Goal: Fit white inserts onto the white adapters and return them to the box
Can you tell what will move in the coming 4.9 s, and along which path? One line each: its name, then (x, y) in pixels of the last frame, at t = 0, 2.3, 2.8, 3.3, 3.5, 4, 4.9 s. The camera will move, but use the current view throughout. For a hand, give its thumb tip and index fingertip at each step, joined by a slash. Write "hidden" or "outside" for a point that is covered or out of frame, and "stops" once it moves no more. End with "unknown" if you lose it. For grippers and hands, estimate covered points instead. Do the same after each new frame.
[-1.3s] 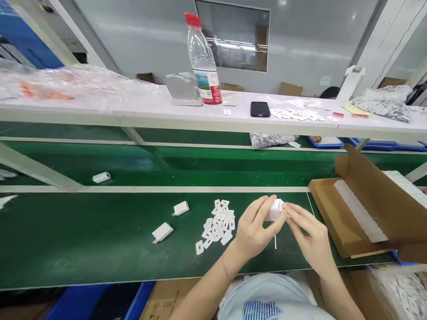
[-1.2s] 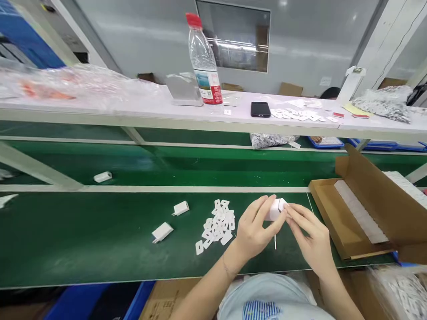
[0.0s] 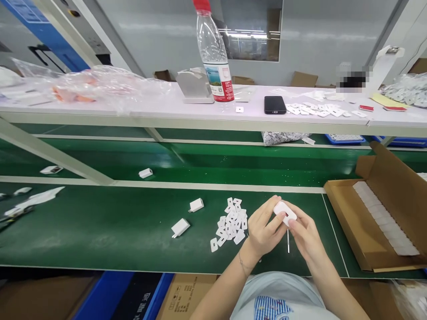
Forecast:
white power adapter: (284, 214) (351, 186) hidden hidden hidden hidden hidden
white slotted insert: hidden hidden hidden hidden (242, 215) (241, 215) (177, 198)
right hand: (288, 219)/(283, 202) (349, 183)/(353, 186) (332, 183)/(338, 180) (248, 220)/(246, 217) (242, 217)/(241, 211) (239, 215)/(241, 213) (184, 210)/(172, 198)

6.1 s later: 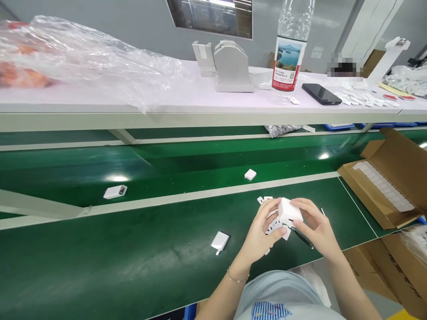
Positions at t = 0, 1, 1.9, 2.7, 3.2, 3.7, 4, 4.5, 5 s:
white power adapter: (290, 212) (350, 197) (358, 168) hidden hidden hidden hidden hidden hidden
white power adapter: (250, 175) (250, 175) (250, 175) (273, 178) (259, 213) (268, 234) (283, 225) (296, 221) (297, 217)
white slotted insert: (293, 220) (342, 212) hidden hidden hidden hidden hidden hidden hidden
white slotted insert: hidden hidden hidden hidden hidden (282, 208) (297, 198) (338, 207) (324, 212)
left hand: (286, 225)/(281, 198) (341, 210)/(331, 193) unknown
right hand: (293, 220)/(290, 204) (350, 205)/(338, 196) (355, 167)/(355, 167) (356, 169)/(356, 170) (327, 192)/(321, 192) (282, 209)/(279, 204) (297, 197)/(294, 197) (339, 214)/(336, 201) (325, 219)/(326, 211)

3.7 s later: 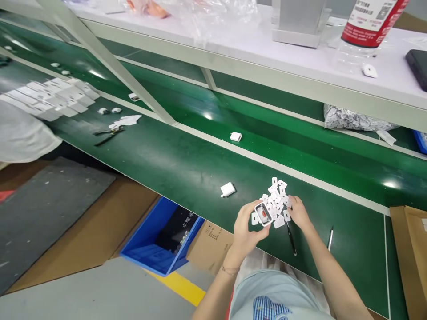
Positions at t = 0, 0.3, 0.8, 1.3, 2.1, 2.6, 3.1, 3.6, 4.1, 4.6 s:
white power adapter: (264, 214) (279, 216) (293, 222) (296, 220) (306, 235) (315, 231) (329, 228) (332, 233) (353, 234) (341, 229)
white slotted insert: (288, 202) (305, 203) (336, 245) (313, 236) (342, 263) (369, 252) (373, 236) (380, 237) (396, 242) (400, 264)
left hand: (265, 219)/(262, 203) (279, 224)/(280, 203) (303, 240)/(308, 218) (310, 244)/(311, 231) (340, 265)/(359, 268) (366, 265)/(385, 253) (368, 204)/(387, 220) (378, 208)/(388, 221) (393, 209)/(394, 217) (414, 275)/(390, 234)
right hand: (286, 203)/(287, 197) (304, 202)/(303, 200) (331, 254)/(340, 238) (308, 244)/(317, 238) (355, 261)/(337, 240) (388, 261)/(363, 234) (386, 246)/(388, 228) (386, 248)/(391, 238) (418, 255)/(400, 235) (420, 276)/(418, 240)

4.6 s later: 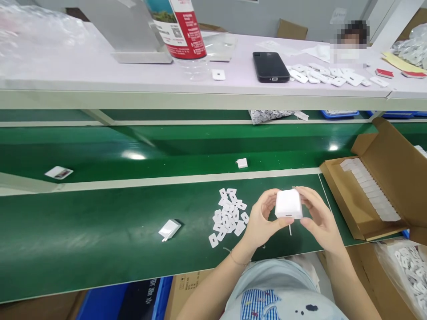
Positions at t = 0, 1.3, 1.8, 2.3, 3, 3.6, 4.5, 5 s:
white power adapter: (288, 204) (352, 173) hidden hidden hidden hidden hidden hidden
white power adapter: (242, 163) (242, 163) (293, 142) (261, 160) hidden hidden hidden hidden
white slotted insert: hidden hidden hidden hidden (241, 205) (212, 254) (194, 254) (192, 252)
left hand: (295, 218)/(284, 195) (269, 200)/(274, 193) (279, 156)/(277, 150) unknown
right hand: (299, 216)/(296, 191) (351, 169)/(356, 169) unknown

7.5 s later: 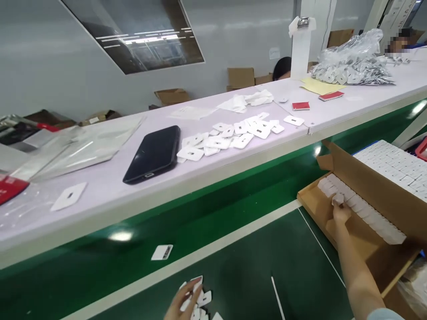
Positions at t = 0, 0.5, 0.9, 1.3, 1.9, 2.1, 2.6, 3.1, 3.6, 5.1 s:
white power adapter: (162, 252) (162, 252) (196, 236) (189, 267) outside outside outside outside outside outside
white slotted insert: hidden hidden hidden hidden (194, 301) (192, 302) outside hidden hidden hidden

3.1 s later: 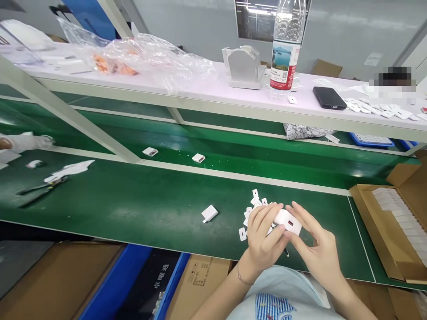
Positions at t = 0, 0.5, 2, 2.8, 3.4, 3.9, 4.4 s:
white power adapter: (283, 219) (291, 219) (308, 222) (307, 217) (402, 230) hidden hidden
white power adapter: (199, 158) (199, 158) (199, 158) (199, 158) (199, 158) (199, 158) (257, 167)
white slotted insert: (290, 223) (295, 220) (315, 234) (312, 222) hidden hidden hidden
left hand: (286, 227)/(288, 225) (294, 230)/(293, 217) (313, 229)/(310, 204) (310, 217)/(307, 201) (307, 209)/(302, 213) (288, 211)/(285, 218) (271, 171)/(268, 167)
right hand: (287, 233)/(290, 205) (298, 222)/(291, 207) (317, 233)/(309, 214) (330, 215)/(317, 203) (403, 222)/(406, 228) (395, 201)/(400, 205) (357, 209)/(359, 209)

